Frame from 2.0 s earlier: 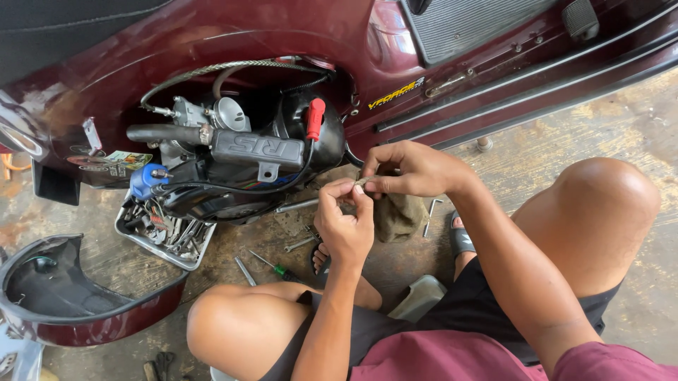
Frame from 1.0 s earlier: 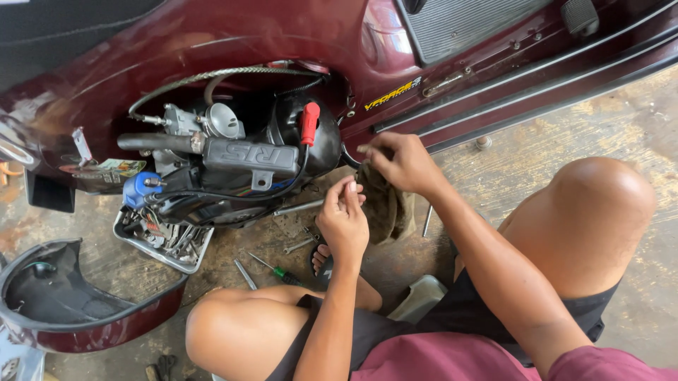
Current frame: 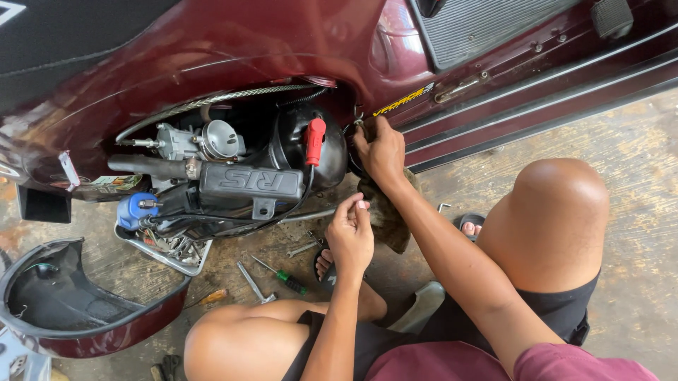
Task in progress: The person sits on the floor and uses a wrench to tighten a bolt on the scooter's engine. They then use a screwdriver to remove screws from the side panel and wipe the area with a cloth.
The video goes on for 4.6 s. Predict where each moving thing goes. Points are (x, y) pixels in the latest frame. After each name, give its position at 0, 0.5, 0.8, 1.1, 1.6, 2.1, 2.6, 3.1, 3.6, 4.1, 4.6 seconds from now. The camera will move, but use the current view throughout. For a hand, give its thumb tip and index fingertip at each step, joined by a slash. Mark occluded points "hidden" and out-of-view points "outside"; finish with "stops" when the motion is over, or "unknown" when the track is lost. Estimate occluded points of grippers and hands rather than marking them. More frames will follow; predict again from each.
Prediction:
dirty olive-brown rag: (387, 216) (385, 217) (384, 216) (373, 204) (366, 199) (371, 200) (372, 203) stops
left hand: (359, 205)/(362, 197) (362, 206)/(364, 198) (363, 207)/(365, 199) (359, 205)/(351, 193) (372, 205)/(344, 188) (363, 202)/(347, 189) stops
right hand: (359, 130)/(367, 128) (356, 132)/(367, 127) (356, 128)/(362, 127) (358, 122)/(359, 126) (351, 126)/(354, 124) (345, 131)/(360, 125) (352, 126)/(354, 127) (351, 133)/(364, 123) (354, 123)/(355, 125) (349, 131)/(365, 119) (353, 127)/(355, 129)

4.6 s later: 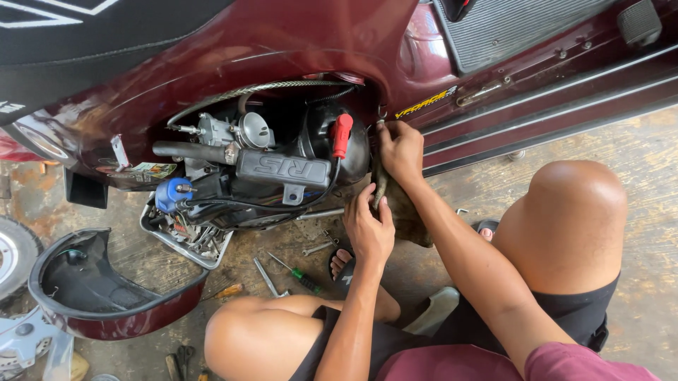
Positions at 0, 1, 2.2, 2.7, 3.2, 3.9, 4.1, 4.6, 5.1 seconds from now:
dirty olive-brown rag: (397, 205) (396, 200) (388, 190) (390, 194) (395, 199) (399, 200) (392, 186) (393, 192) (407, 198)
right hand: (381, 128)/(382, 131) (380, 125)/(379, 128) (378, 123)/(381, 124) (371, 136)/(380, 131) (383, 128)/(383, 131) (385, 129)/(389, 129) (384, 125)/(382, 128) (390, 127)/(390, 130) (400, 146)/(398, 142)

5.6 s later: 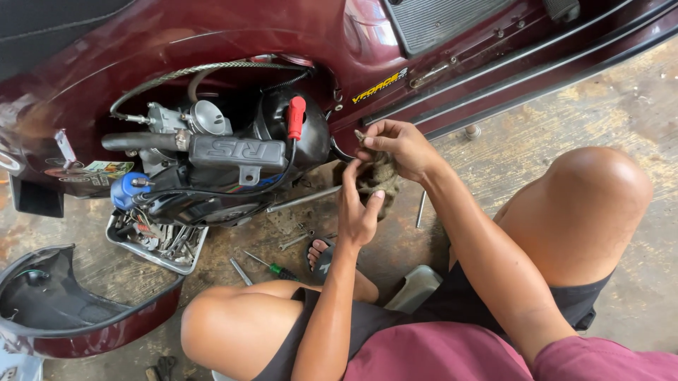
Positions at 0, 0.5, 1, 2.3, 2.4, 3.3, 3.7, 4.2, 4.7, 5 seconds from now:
dirty olive-brown rag: (379, 180) (372, 188) (345, 189) (367, 190) (370, 191) (359, 204) (353, 201) (351, 198) (355, 197) (376, 202)
silver L-shaped hex key: (421, 208) (421, 208) (421, 208) (421, 208) (421, 208) (415, 218) (419, 220) (415, 222) (377, 227) (372, 165)
left hand: (382, 191)/(364, 155) (355, 181)/(358, 188) (343, 201)/(340, 204) (323, 192)/(332, 195) (340, 189)/(332, 184) (343, 191)/(345, 191) (329, 187)/(333, 176) (321, 185)/(326, 174) (337, 174)/(341, 165) (353, 169)/(358, 158)
right hand: (367, 140)/(369, 135) (359, 175)/(354, 151) (365, 226)/(365, 199) (380, 153)/(381, 162) (377, 168)/(372, 169) (414, 201)/(413, 199) (415, 207)/(417, 209) (416, 212)/(415, 213) (398, 228)/(396, 226) (391, 175)/(391, 165)

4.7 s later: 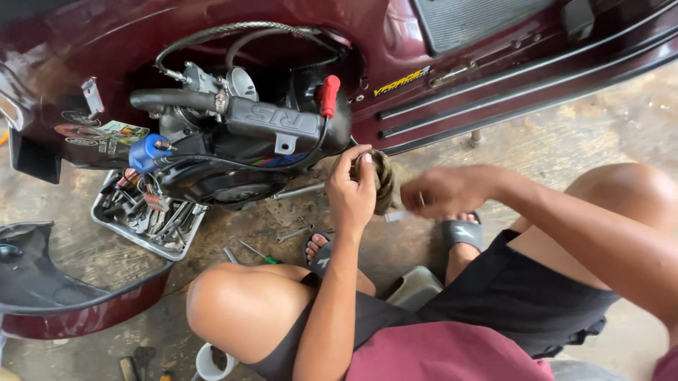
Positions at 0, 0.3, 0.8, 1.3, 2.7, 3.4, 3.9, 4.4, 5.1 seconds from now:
dirty olive-brown rag: (382, 182) (405, 187) (402, 177) (404, 166) (396, 177) (393, 176) (393, 175) (398, 180) (395, 182)
silver L-shaped hex key: (398, 215) (399, 153) (404, 148) (412, 141) (375, 116) stops
left hand: (367, 158)/(371, 150) (385, 153)/(391, 142) (388, 137)/(374, 136) (390, 133)/(381, 129) (372, 131)/(368, 132) (368, 147)/(363, 136) (378, 141)/(360, 131) (384, 146)/(366, 116) (382, 146)/(358, 115)
right hand: (421, 216)/(418, 214) (417, 164)/(417, 154) (410, 154)/(398, 137) (415, 141)/(409, 137) (369, 114)/(370, 114) (366, 117)/(372, 120) (370, 110)/(375, 115) (373, 120)/(371, 109) (374, 115)/(368, 107)

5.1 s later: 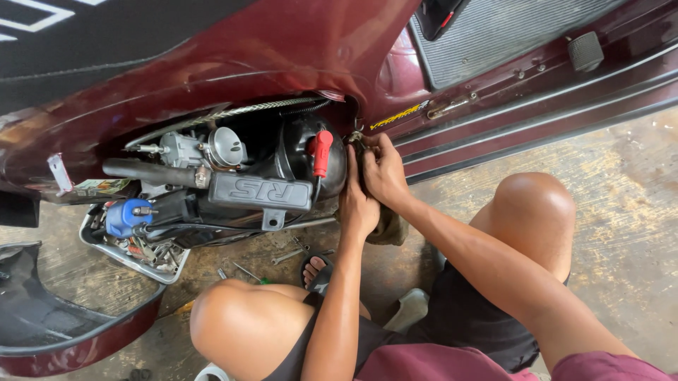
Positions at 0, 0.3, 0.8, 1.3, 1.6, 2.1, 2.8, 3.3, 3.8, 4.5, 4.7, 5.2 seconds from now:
dirty olive-brown rag: (388, 222) (389, 221) (388, 200) (387, 194) (388, 195) (390, 207) (384, 224) (388, 224) (389, 220) stops
silver L-shaped hex key: (368, 148) (366, 149) (374, 152) (382, 167) (379, 144) (375, 149) (365, 152) (368, 148) hidden hidden hidden hidden
right hand: (367, 152)/(361, 142) (371, 156)/(371, 143) (392, 165)/(384, 159) (400, 170)/(397, 166) (392, 154)/(389, 147) (377, 155)/(378, 148) (368, 158)/(368, 152) (368, 156)/(369, 146) (371, 153)/(370, 149) (370, 155)/(368, 148) (368, 154)/(366, 149) (363, 148)/(359, 146)

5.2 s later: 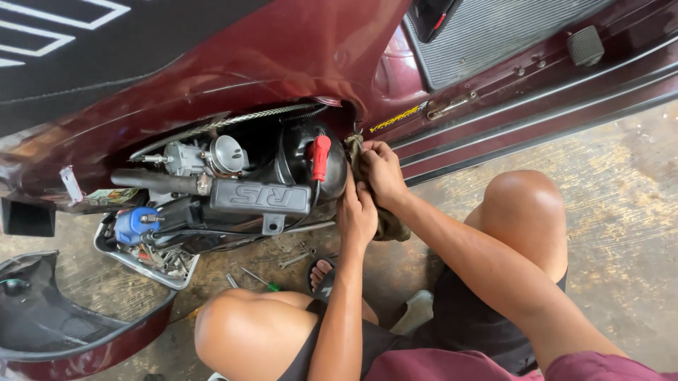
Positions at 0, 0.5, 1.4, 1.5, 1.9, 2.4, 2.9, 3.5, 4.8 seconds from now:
dirty olive-brown rag: (388, 219) (389, 221) (383, 206) (387, 208) (387, 207) (388, 214) (384, 206) (382, 200) (383, 210)
left hand: (363, 190)/(350, 164) (365, 195)/(358, 170) (367, 191)/(343, 169) (372, 194)/(350, 179) (373, 188)/(363, 194) (372, 198)/(361, 183) (380, 181)/(374, 180) (377, 191)/(373, 192) (375, 191)/(369, 187)
right hand: (361, 150)/(357, 148) (347, 142)/(361, 138) (353, 140)/(349, 148) (353, 141)/(351, 148) (353, 139)/(348, 149) (355, 147)/(357, 149) (358, 142)/(352, 147) (355, 144)/(353, 150) (353, 157)/(362, 151)

